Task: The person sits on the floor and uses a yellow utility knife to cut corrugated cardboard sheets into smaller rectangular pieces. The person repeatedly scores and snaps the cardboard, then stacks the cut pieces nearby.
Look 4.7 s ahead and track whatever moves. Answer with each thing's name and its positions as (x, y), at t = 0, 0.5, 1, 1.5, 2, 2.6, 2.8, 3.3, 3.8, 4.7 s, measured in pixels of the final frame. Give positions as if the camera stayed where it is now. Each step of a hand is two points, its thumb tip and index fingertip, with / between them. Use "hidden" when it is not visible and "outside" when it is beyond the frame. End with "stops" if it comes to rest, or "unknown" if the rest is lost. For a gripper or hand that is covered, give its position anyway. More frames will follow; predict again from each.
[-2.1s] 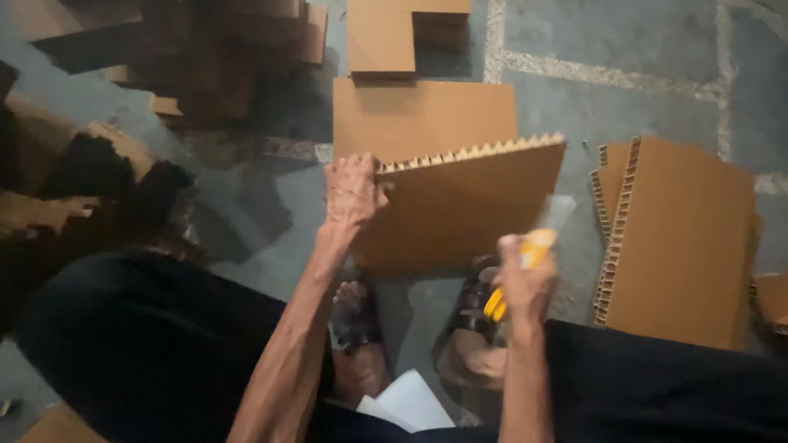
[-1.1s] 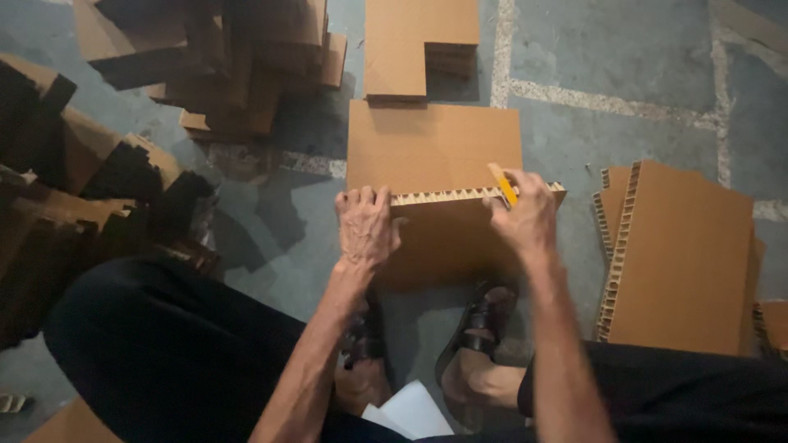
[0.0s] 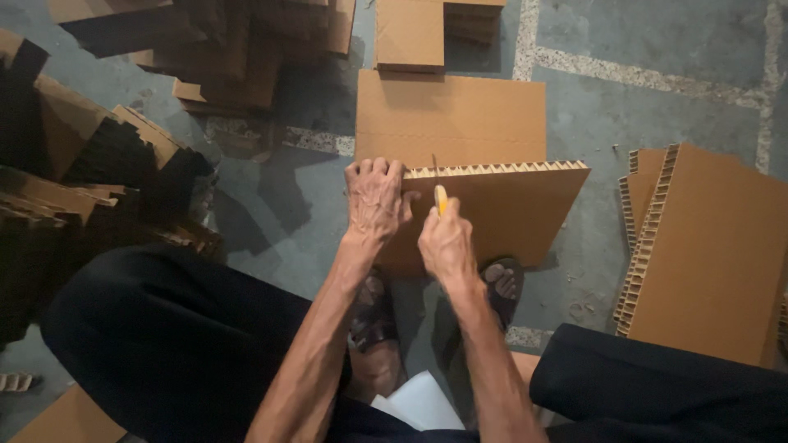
yellow utility knife: (441, 203) (438, 211) (439, 229) (431, 253) (428, 256) (543, 228) (512, 237) (449, 227) (449, 215) (437, 255)
brown honeycomb cardboard sheet: (474, 219) (473, 222) (472, 212) (465, 214) (462, 223) (494, 146) (452, 179) (450, 188) stops
left hand: (415, 195)/(402, 174) (409, 195)/(398, 176) (437, 189)/(433, 165) (432, 188)/(432, 165) (432, 192)/(432, 170) (415, 189)/(415, 158) (392, 135)/(390, 151) (388, 139)/(382, 168) stops
right hand: (433, 206)/(441, 208) (429, 220)/(438, 220) (439, 238)/(434, 253) (427, 272)/(430, 271) (427, 269)/(428, 274) (523, 208)/(533, 210) (501, 215)/(507, 219) (443, 227)/(446, 219) (442, 214)/(446, 214) (429, 268)/(438, 256)

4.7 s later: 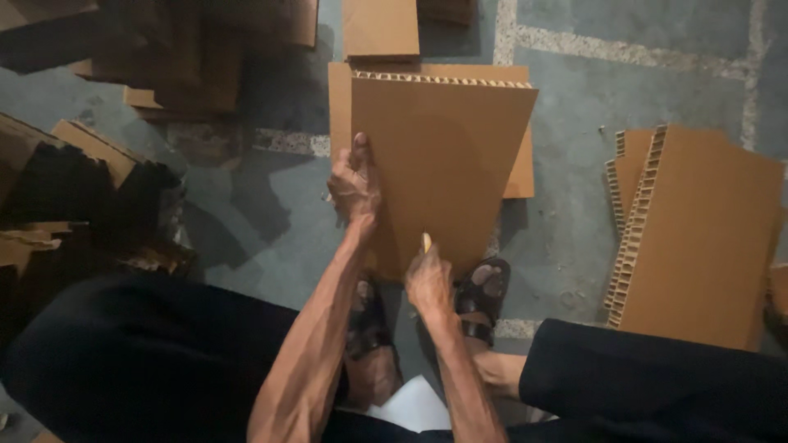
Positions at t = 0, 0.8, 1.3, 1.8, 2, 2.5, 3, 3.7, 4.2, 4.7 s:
yellow utility knife: (427, 245) (521, 226) (499, 214) (493, 224) (433, 231) (433, 202) (429, 256) (492, 219) (495, 221) (711, 253)
brown honeycomb cardboard sheet: (433, 178) (432, 181) (429, 179) (432, 179) (429, 183) (433, 178) (430, 187) (426, 170) (392, 114) (372, 132)
L-shaped cardboard piece: hidden hidden hidden hidden hidden hidden hidden hidden (443, 229) (603, 189)
left hand: (363, 133)/(363, 163) (400, 168)/(362, 149) (396, 174)/(355, 151) (378, 141)/(352, 146) (364, 136)/(367, 159) (360, 136)/(367, 161) (362, 141)/(360, 160) (395, 174)/(348, 147) (356, 144)/(326, 127) (341, 162)/(337, 156)
right hand: (420, 259)/(429, 246) (495, 217)/(509, 220) (472, 203)/(481, 204) (479, 218)/(490, 223) (425, 226)/(430, 225) (425, 200)/(429, 206) (420, 265)/(429, 253) (467, 205)/(477, 212) (473, 206)/(479, 215) (704, 214)/(705, 220)

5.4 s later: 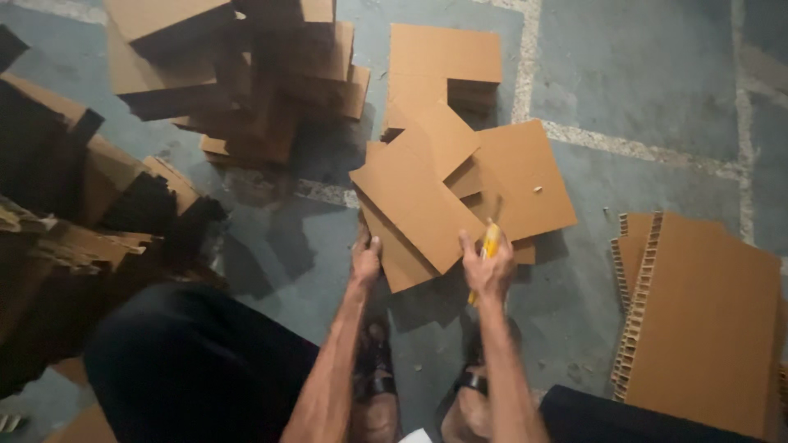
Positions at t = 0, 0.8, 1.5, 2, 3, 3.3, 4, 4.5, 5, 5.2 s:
yellow utility knife: (489, 246) (466, 285) (473, 289) (471, 294) (518, 232) (569, 250) (546, 305) (552, 284) (450, 247) (452, 249)
brown honeycomb cardboard sheet: (404, 252) (412, 204) (417, 212) (422, 207) (432, 85) (432, 85) hidden hidden hidden hidden
L-shaped cardboard piece: (416, 178) (424, 202) (424, 211) (426, 204) (435, 69) stops
brown honeycomb cardboard sheet: (511, 185) (511, 185) (511, 185) (511, 185) (511, 185) (473, 161) (489, 212) (499, 241) (480, 250) (478, 250)
left hand: (375, 236)/(362, 214) (381, 240)/(375, 221) (384, 240)/(382, 225) (402, 233)/(386, 214) (387, 238)/(365, 226) (397, 233)/(367, 212) (403, 229)/(351, 196) (417, 234)/(418, 213) stops
right hand: (462, 233)/(488, 223) (447, 280)/(451, 256) (455, 285)/(454, 263) (453, 283)/(457, 278) (503, 219)/(514, 217) (549, 224)/(576, 236) (517, 300)/(537, 290) (542, 272)/(546, 277) (445, 256)/(456, 237) (446, 258)/(456, 239)

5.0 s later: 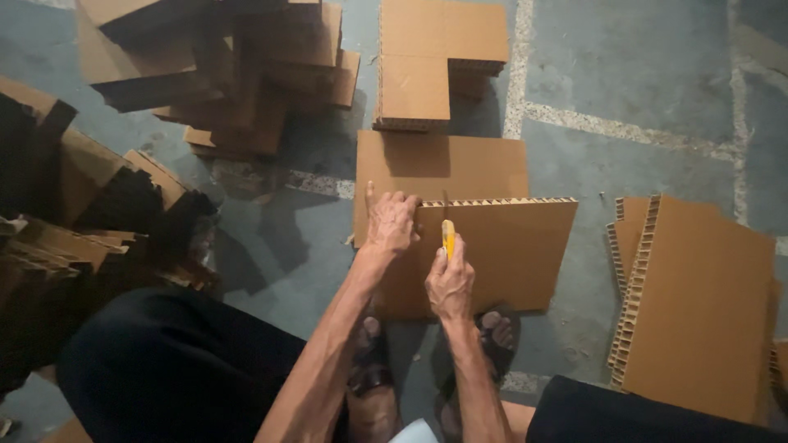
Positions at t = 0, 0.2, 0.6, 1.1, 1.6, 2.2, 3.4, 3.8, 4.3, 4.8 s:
yellow utility knife: (448, 239) (450, 241) (448, 235) (441, 222) (437, 243) (436, 284) (549, 216) (514, 239) (454, 259) (453, 234)
brown honeycomb cardboard sheet: (474, 258) (473, 258) (473, 260) (486, 264) (493, 253) (488, 243) (498, 271) (490, 280) (481, 275) (489, 269)
left hand: (418, 232)/(418, 203) (417, 231)/(416, 203) (417, 230)/(416, 204) (411, 237)/(411, 208) (410, 237)/(409, 209) (406, 227)/(405, 207) (415, 213)/(361, 167) (415, 244)/(411, 213) stops
right hand: (443, 248)/(454, 228) (443, 251)/(454, 230) (440, 245)/(449, 246) (433, 235)/(445, 236) (425, 262)/(433, 258) (430, 301)/(438, 297) (537, 251)/(543, 217) (499, 241)/(507, 236) (446, 262)/(452, 257) (445, 241)/(453, 249)

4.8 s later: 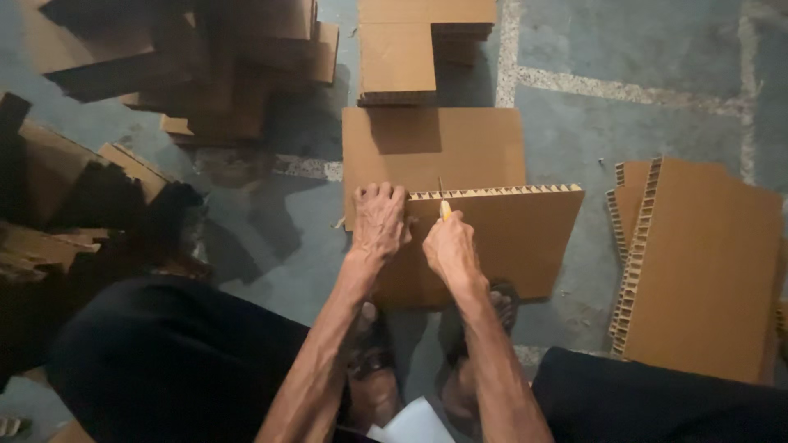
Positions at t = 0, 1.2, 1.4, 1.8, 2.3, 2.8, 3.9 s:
yellow utility knife: (446, 212) (439, 274) (446, 290) (538, 245) (456, 245) (453, 240) (442, 276)
brown honeycomb cardboard sheet: (474, 246) (472, 241) (470, 250) (484, 163) (446, 206) (445, 207) (443, 216)
left hand: (411, 219)/(400, 197) (437, 213)/(426, 192) (455, 219)/(444, 196) (419, 207)/(416, 179) (387, 167)/(384, 186) (385, 169)/(381, 194) (382, 168)/(382, 194)
right hand: (438, 220)/(447, 227) (429, 289)/(432, 294) (438, 304)/(444, 305) (513, 231)/(535, 223) (450, 244)/(456, 236) (447, 240)/(449, 235) (439, 272)/(444, 269)

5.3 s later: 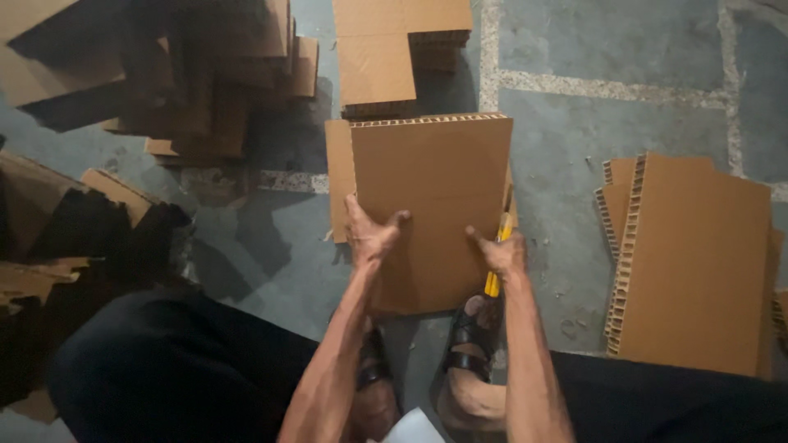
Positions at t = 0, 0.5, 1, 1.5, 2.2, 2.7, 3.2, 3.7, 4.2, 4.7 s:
yellow utility knife: (501, 246) (554, 255) (549, 273) (475, 234) (460, 268) (460, 265) (466, 277) (499, 236) (475, 216) (520, 240)
brown honeycomb cardboard sheet: (431, 212) (393, 169) (413, 223) (408, 251) (419, 222) (421, 213) (422, 213) (453, 131) (380, 32) (380, 32)
L-shaped cardboard piece: hidden (484, 258) (477, 176) (401, 181) (418, 212) (425, 208) (426, 209) (457, 124) (381, 24) (381, 24)
brown honeycomb cardboard sheet: (340, 172) (340, 172) (340, 172) (340, 172) (340, 172) (340, 172) (340, 172) (340, 172) (340, 172) (418, 189)
left hand: (404, 211)/(362, 195) (370, 204)/(356, 183) (377, 220)/(391, 214) (370, 226)/(380, 224) (374, 230)/(385, 225) (372, 224)/(389, 240) (402, 229)/(397, 235) (358, 199)/(378, 194) (354, 199)/(322, 189) (355, 193)/(322, 181)
right hand: (467, 230)/(488, 231) (523, 243)/(527, 235) (542, 232)/(548, 251) (444, 227)/(471, 216) (445, 258)/(459, 261) (444, 254)/(453, 264) (447, 259)/(454, 277) (477, 215)/(481, 232) (451, 205)/(461, 200) (487, 241)/(519, 230)

